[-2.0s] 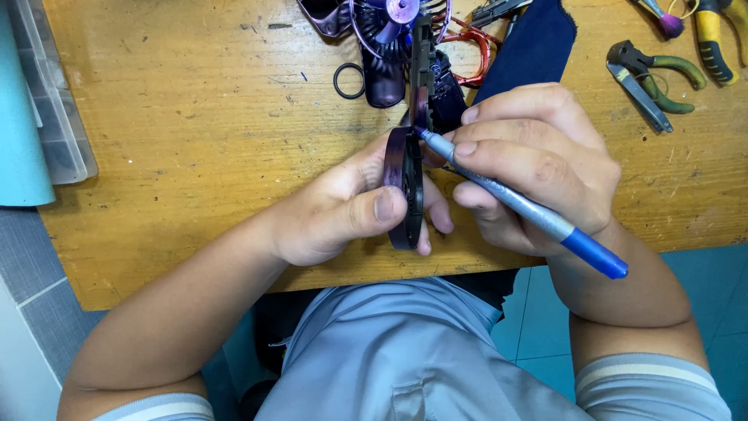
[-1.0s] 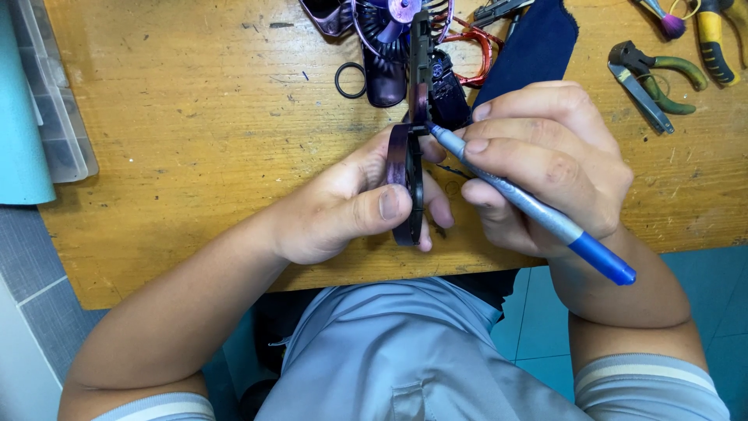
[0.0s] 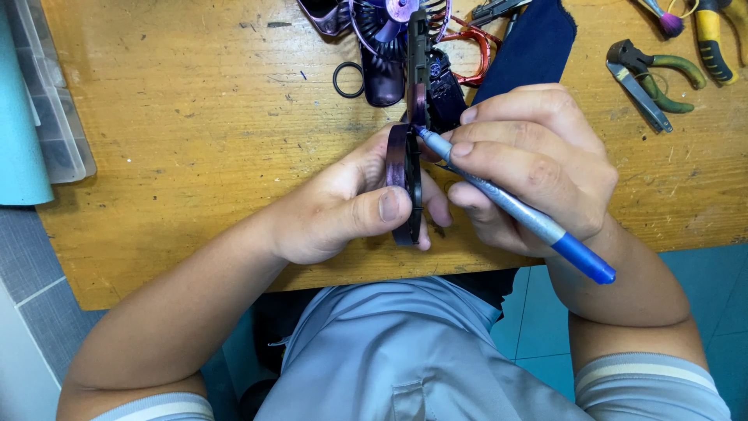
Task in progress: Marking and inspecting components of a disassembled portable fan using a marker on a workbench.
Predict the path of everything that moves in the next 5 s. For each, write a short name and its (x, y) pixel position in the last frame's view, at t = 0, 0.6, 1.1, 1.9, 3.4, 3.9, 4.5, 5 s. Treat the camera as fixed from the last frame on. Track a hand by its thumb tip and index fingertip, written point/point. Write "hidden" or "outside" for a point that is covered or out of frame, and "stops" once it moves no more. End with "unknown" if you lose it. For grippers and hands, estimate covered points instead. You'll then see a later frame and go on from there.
silver and blue marker: (517, 206) (557, 198) (634, 213) (596, 206) (605, 201) (599, 192) (605, 195) (602, 204)
dark purple fan housing half with round grille and handle: (410, 132) (410, 130) (427, 141) stops
left hand: (400, 205)/(443, 158) (398, 205)/(435, 159) (442, 242)/(428, 136) (440, 243)/(429, 132) stops
right hand: (455, 194)/(454, 153) (494, 178)/(499, 138) (561, 206)/(550, 160) (516, 195)/(508, 150) (539, 183)/(533, 140) (535, 183)/(534, 132) (538, 184)/(536, 133) (531, 189)/(528, 144)

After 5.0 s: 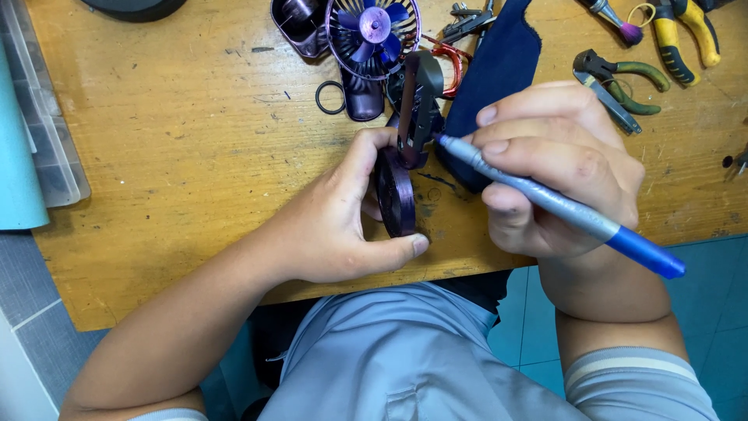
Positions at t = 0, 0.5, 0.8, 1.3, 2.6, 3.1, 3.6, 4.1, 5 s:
right hand: (495, 193)/(492, 152) (490, 190)/(494, 141) (500, 189)/(503, 142) (503, 185)/(506, 143) (487, 188)/(490, 145) (490, 192)/(492, 152) (484, 192)/(482, 155) (477, 193)/(476, 157) (487, 189)/(487, 148)

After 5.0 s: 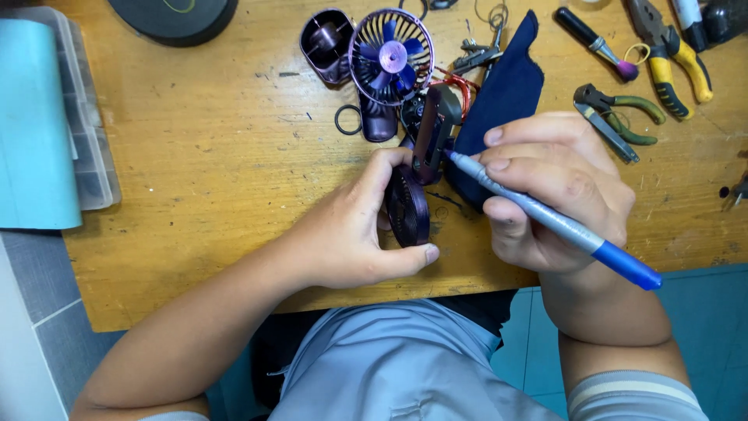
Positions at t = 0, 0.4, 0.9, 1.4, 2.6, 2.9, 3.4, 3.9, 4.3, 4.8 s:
silver and blue marker: (553, 219) (554, 216) (572, 213) (547, 201) (551, 200) stops
left hand: (434, 255)/(418, 165) (434, 256)/(420, 165) (434, 253)/(414, 158) (434, 250)/(406, 158) (437, 248)/(408, 153) stops
right hand: (492, 205)/(492, 168) (494, 204)/(490, 170) (516, 197)/(510, 165) (494, 185)/(500, 158) (493, 189)/(497, 158) (500, 186)/(499, 157) (498, 186)/(501, 154) stops

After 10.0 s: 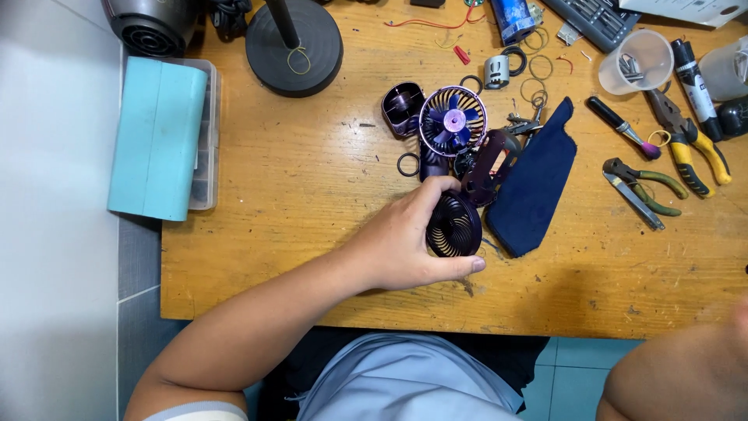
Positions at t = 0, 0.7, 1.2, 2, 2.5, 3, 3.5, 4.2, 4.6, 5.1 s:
silver and blue marker: hidden (594, 214) (591, 211) (583, 222) (573, 226) (568, 232) (563, 229) (561, 231) (573, 227) (575, 231)
right hand: outside/(711, 232) (601, 226)/(565, 186) (595, 221)/(562, 182) (545, 213)/(553, 193) (529, 215)/(537, 196) (525, 218)/(528, 203) (521, 216)/(525, 200) (515, 218)/(517, 205) (530, 213)/(532, 198) (529, 216)/(531, 203)

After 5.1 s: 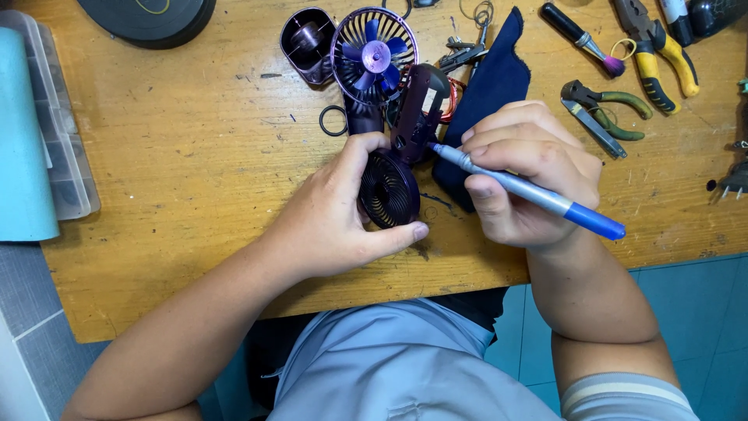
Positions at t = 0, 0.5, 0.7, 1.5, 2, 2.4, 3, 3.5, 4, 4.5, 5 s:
silver and blue marker: (527, 189) (530, 187) (523, 188) (556, 145) (572, 186) (536, 188) (532, 192) (536, 193) (532, 200) (537, 197) (525, 198)
dark purple fan housing half with round grille and handle: (402, 153) (401, 154) (401, 154) (410, 169) (393, 146) (391, 149) (393, 153) stops
left hand: (422, 234)/(390, 143) (422, 234)/(391, 140) (422, 233)/(390, 141) (418, 239)/(407, 146) (403, 218)/(385, 127) (398, 222)/(386, 133) (397, 228)/(390, 137) (400, 227)/(391, 135) (406, 220)/(387, 137) stops
right hand: (471, 179)/(475, 159) (476, 177)/(479, 157) (468, 177)/(469, 161) (515, 154)/(536, 121) (531, 181)/(522, 140) (487, 177)/(487, 147) (481, 183)/(478, 151) (485, 186)/(481, 152) (483, 193)/(481, 160) (485, 187)/(485, 156) (475, 187)/(472, 156)

